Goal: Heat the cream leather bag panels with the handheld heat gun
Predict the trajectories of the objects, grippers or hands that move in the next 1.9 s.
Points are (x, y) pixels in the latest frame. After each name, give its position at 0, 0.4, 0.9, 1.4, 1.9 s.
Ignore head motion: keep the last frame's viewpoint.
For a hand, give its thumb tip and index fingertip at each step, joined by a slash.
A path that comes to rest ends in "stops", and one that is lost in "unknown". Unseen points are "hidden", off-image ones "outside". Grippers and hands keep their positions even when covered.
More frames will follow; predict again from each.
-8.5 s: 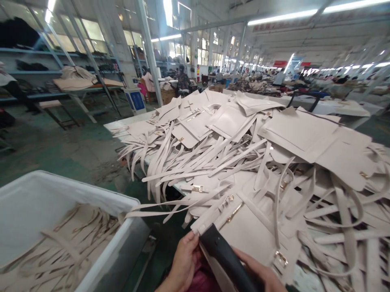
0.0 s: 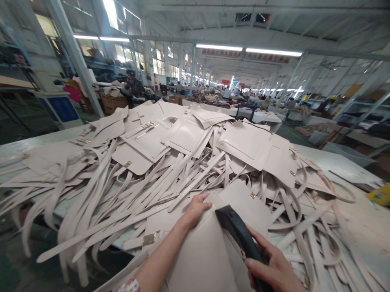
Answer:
black handheld heat gun: (241, 235) (250, 229) (246, 248) (245, 247) (243, 237)
left hand: (213, 206)/(218, 196) (215, 208)/(218, 194) (216, 212)/(220, 194) (217, 211)/(221, 204) (217, 204)/(220, 197)
right hand: (243, 252)/(240, 222) (246, 238)/(251, 215) (254, 281)/(248, 241) (253, 281)/(248, 242) (250, 264)/(246, 231)

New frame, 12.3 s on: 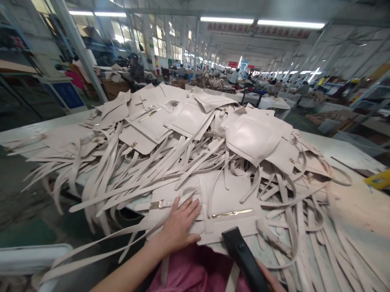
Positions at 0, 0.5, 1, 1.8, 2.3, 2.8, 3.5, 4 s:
black handheld heat gun: hidden (244, 241) (261, 246) (288, 253) (228, 273) (275, 234) (283, 211) (294, 206)
cream leather bag panel: (210, 207) (207, 208) (208, 207) (207, 207) (209, 207) (206, 225) stops
left hand: (198, 240)/(205, 208) (182, 234)/(200, 211) (185, 232)/(203, 214) (192, 233)/(203, 214) (193, 240)/(203, 217) (169, 245)/(197, 231) (168, 240)/(194, 233) (167, 243)/(193, 236)

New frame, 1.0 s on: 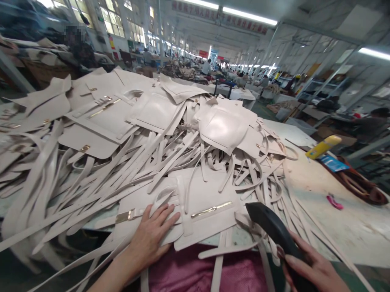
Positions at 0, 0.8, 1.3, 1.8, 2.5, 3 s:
black handheld heat gun: (237, 232) (259, 230) (209, 271) (248, 218) (253, 195) (261, 188)
cream leather bag panel: (186, 207) (185, 207) (186, 207) (184, 227) stops
left hand: (162, 240)/(180, 216) (170, 239)/(181, 216) (171, 247)/(181, 219) (144, 261)/(175, 236) (141, 257)/(172, 240) (141, 260)/(171, 243)

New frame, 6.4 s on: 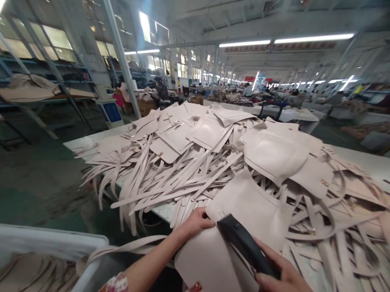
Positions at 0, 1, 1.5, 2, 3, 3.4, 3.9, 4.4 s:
black handheld heat gun: (247, 245) hidden hidden (239, 231) outside outside (287, 288) (284, 281)
cream leather bag panel: (235, 231) hidden hidden (245, 239) (234, 231) (233, 235) (234, 233) (230, 215)

